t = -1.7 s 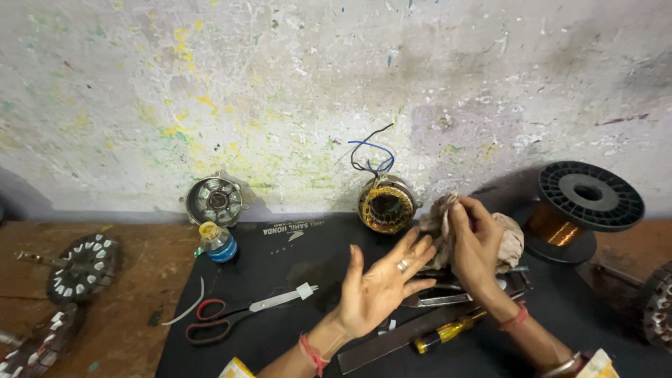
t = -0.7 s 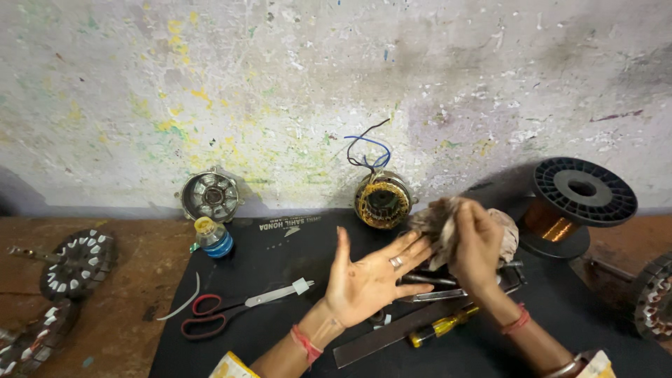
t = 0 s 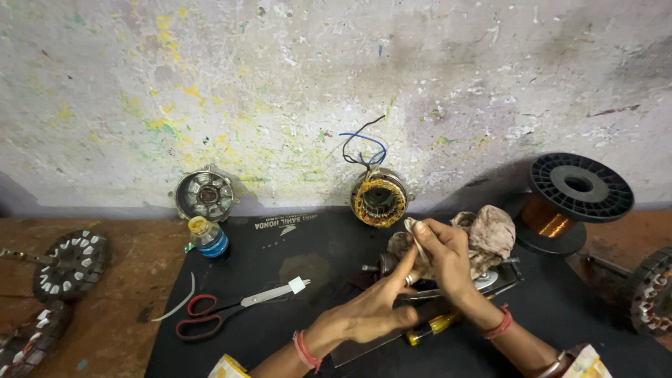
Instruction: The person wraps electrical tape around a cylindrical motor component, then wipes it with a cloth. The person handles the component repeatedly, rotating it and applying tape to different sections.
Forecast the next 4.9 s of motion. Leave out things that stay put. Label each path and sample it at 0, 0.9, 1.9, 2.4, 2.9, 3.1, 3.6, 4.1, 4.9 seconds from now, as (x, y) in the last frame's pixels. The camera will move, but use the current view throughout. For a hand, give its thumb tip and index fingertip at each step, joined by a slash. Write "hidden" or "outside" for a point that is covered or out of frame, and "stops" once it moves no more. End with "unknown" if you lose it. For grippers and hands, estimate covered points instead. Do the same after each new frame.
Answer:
left hand: (402, 311)/(412, 238) (376, 277)/(419, 245) (354, 251)/(422, 245) (334, 225)/(422, 243) (382, 247)/(386, 263) (372, 239)/(371, 268) (368, 238)/(376, 237) (356, 230)/(356, 253) (367, 241)/(377, 243)
right hand: (420, 225)/(410, 243) (403, 242)/(400, 239) (407, 239)/(402, 234) (470, 195)/(447, 204) (428, 215)/(418, 222) (420, 222)/(414, 225) (417, 225)/(414, 230) (413, 231)/(413, 229) (427, 232)/(432, 218)

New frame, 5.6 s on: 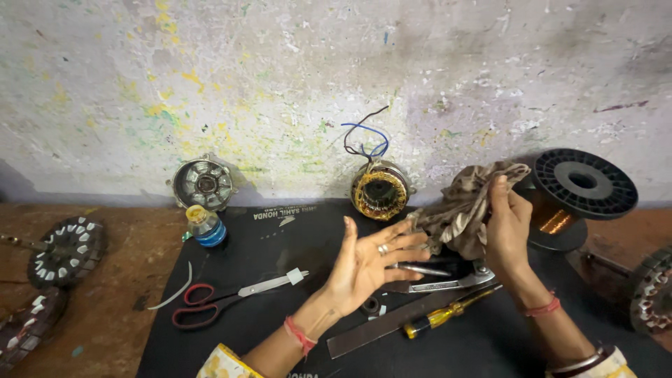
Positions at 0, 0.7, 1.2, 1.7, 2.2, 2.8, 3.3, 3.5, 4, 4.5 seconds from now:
dirty beige cloth rag: (465, 210) (431, 235) (438, 231) (443, 215) (435, 238) (436, 229) (438, 238) (438, 236) (452, 226) (437, 238)
left hand: (344, 217)/(412, 223) (375, 189)/(435, 217) (403, 213)/(441, 222) (388, 205)/(446, 233) (378, 200)/(437, 225) (413, 231)/(448, 231) (390, 225)/(404, 194) (397, 231)/(406, 197) (416, 259)/(413, 197) (383, 222)/(404, 194)
right hand: (502, 179)/(476, 196) (425, 227)/(419, 211) (431, 217)/(428, 213) (463, 201)/(447, 197) (419, 232)/(421, 223) (437, 211)/(427, 217) (421, 234)/(423, 225) (425, 221)/(424, 222) (462, 197)/(448, 209) (420, 229)/(420, 223)

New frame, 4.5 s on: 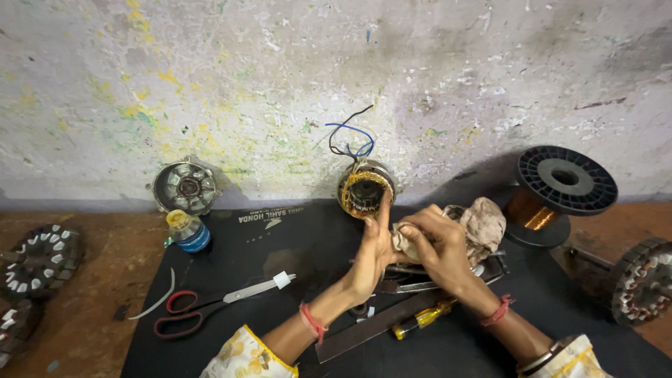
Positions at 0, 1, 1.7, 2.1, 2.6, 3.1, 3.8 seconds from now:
dirty beige cloth rag: (420, 235) (437, 228) (444, 232) (420, 237) (428, 230) stops
left hand: (365, 222)/(386, 193) (351, 219)/(393, 199) (353, 218)/(391, 191) (363, 225)/(389, 192) (442, 311)/(399, 208) (416, 307)/(404, 212) (401, 283)/(390, 203)
right hand: (403, 227)/(403, 222) (426, 209)/(419, 209) (458, 198)/(442, 201) (400, 231)/(396, 218) (409, 225)/(409, 197) (430, 217)/(419, 211) (408, 227)/(402, 223)

